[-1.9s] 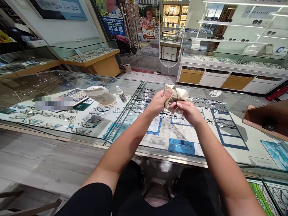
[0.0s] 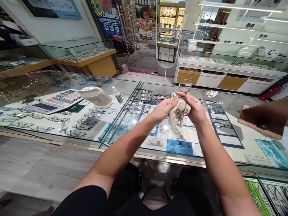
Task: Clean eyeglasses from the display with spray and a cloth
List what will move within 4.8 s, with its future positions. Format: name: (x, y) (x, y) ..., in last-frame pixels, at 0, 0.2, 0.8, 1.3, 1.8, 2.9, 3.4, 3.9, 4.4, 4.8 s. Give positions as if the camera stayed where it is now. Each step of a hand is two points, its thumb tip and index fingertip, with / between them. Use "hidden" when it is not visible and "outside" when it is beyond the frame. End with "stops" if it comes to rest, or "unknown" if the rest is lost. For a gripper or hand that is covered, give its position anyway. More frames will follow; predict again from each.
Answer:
left hand: (180, 100)/(182, 108) (183, 106)/(184, 105) (180, 96)/(178, 103) (173, 94)/(174, 103) (175, 94)/(177, 96) (182, 101)/(182, 100) (181, 98)/(179, 101) (183, 101)/(180, 99) (185, 105)/(184, 99) (180, 97)/(179, 103)
right hand: (185, 95)/(177, 94) (185, 95)/(177, 94) (176, 100)/(172, 95) (177, 102)/(172, 99) (182, 99)/(177, 95) (182, 96)/(175, 96) (181, 97)/(174, 98) (180, 96)/(176, 96) (183, 95)/(179, 95) (181, 96)/(178, 97)

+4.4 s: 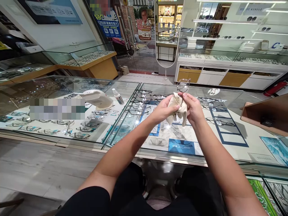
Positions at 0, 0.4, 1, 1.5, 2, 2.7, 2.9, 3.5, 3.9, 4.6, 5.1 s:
cream cleaning cloth: (178, 108) (175, 109) (176, 109) (175, 110) (174, 110) (177, 109) (174, 107) (178, 137) stops
round thin-rimmed eyeglasses: (181, 94) (179, 95) (180, 95) (180, 96) (179, 96) (187, 91) (196, 86) (198, 86) (177, 98) (177, 92) (179, 89)
left hand: (183, 105)/(183, 98) (178, 96)/(178, 102) (179, 98)/(180, 102) (179, 99)/(180, 106) (179, 98)/(180, 104) (175, 93)/(176, 104) (176, 95)/(174, 104) (185, 115)/(184, 111) (181, 107)/(173, 83) (174, 97)/(166, 85) (177, 95)/(167, 84)
right hand: (182, 94)/(178, 94) (180, 96)/(177, 97) (181, 96)/(179, 97) (181, 97)/(179, 98) (180, 98)/(179, 98) (188, 93)/(186, 93) (199, 88)/(196, 88) (199, 88)/(197, 88) (185, 98)/(183, 102) (182, 98)/(188, 86) (183, 95)/(195, 86)

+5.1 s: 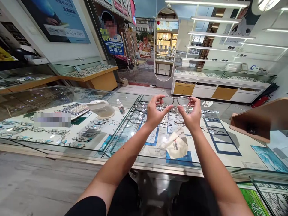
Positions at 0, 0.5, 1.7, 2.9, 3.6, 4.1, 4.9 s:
round thin-rimmed eyeglasses: (176, 101) (184, 66) (184, 73) (184, 72) (182, 73) (180, 72) (178, 72)
left hand: (174, 105)/(166, 96) (181, 75)/(169, 58) (177, 78)/(169, 68) (178, 78)/(166, 63) (178, 76)/(166, 65) (177, 77)/(164, 68) (176, 77)/(164, 71)
right hand: (179, 105)/(188, 98) (189, 78)/(201, 63) (188, 78)/(196, 72) (187, 79)/(196, 73) (185, 79)/(192, 76) (184, 76)/(196, 69) (183, 76)/(194, 71)

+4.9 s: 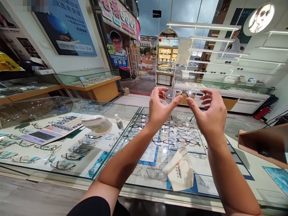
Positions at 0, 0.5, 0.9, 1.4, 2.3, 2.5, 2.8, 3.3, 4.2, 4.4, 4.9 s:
round thin-rimmed eyeglasses: (184, 93) (183, 94) (181, 95) (183, 91) (179, 90) (179, 91) (179, 92) (178, 93) (185, 101) (186, 101) (186, 104)
left hand: (181, 97)/(168, 90) (181, 97)/(166, 89) (182, 98)/(165, 87) (182, 98)/(166, 84) (175, 95)/(166, 86) (174, 96)/(167, 89) (175, 96)/(168, 90) (177, 97)/(163, 86) (186, 110)/(184, 89) (186, 112)/(187, 91) (188, 115)/(185, 90)
right hand: (189, 99)/(201, 92) (188, 99)/(198, 92) (185, 101)/(192, 95) (187, 100)/(199, 87) (203, 95)/(198, 89) (201, 95)/(197, 91) (200, 95)/(197, 91) (196, 94)/(192, 96) (192, 104)/(191, 104) (190, 107)/(189, 108) (191, 107)/(187, 111)

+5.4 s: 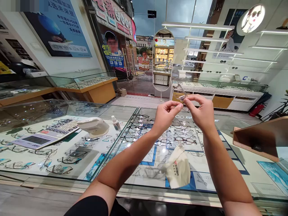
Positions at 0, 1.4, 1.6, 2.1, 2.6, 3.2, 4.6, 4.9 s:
round thin-rimmed eyeglasses: (183, 100) (218, 136) (214, 138) (211, 139) hidden hidden hidden hidden
black-framed eyeglasses: hidden hidden hidden hidden (209, 136) (190, 125) (170, 126) (170, 126)
left hand: (185, 104)/(181, 108) (215, 135)/(215, 134) (212, 135)/(211, 135) (210, 134)/(210, 134) (208, 132)/(209, 132) (192, 126)/(187, 125) (170, 128)/(168, 128) (170, 129)/(168, 128)
right hand: (183, 99)/(183, 101) (209, 159)/(203, 157) (203, 162)/(201, 158) (201, 162)/(200, 161) (199, 163)/(201, 165) (211, 168)/(208, 164) (169, 131)/(174, 128) (169, 131)/(175, 128)

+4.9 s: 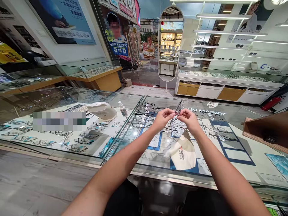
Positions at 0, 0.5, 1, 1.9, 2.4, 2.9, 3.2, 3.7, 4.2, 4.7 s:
left hand: (177, 115)/(174, 114) (177, 115)/(175, 115) (177, 115)/(175, 115) (176, 113)/(173, 114) (175, 114)/(174, 116) (175, 115)/(174, 116) (174, 114)/(173, 116) (171, 109)/(169, 111) (178, 116)/(174, 116) (171, 108)/(168, 108)
right hand: (176, 117)/(181, 115) (176, 118)/(182, 116) (176, 117)/(181, 115) (176, 118)/(177, 118) (175, 119)/(177, 121) (175, 121)/(175, 121) (175, 120)/(177, 121) (191, 107)/(191, 108) (180, 112)/(182, 112) (187, 113)/(190, 104)

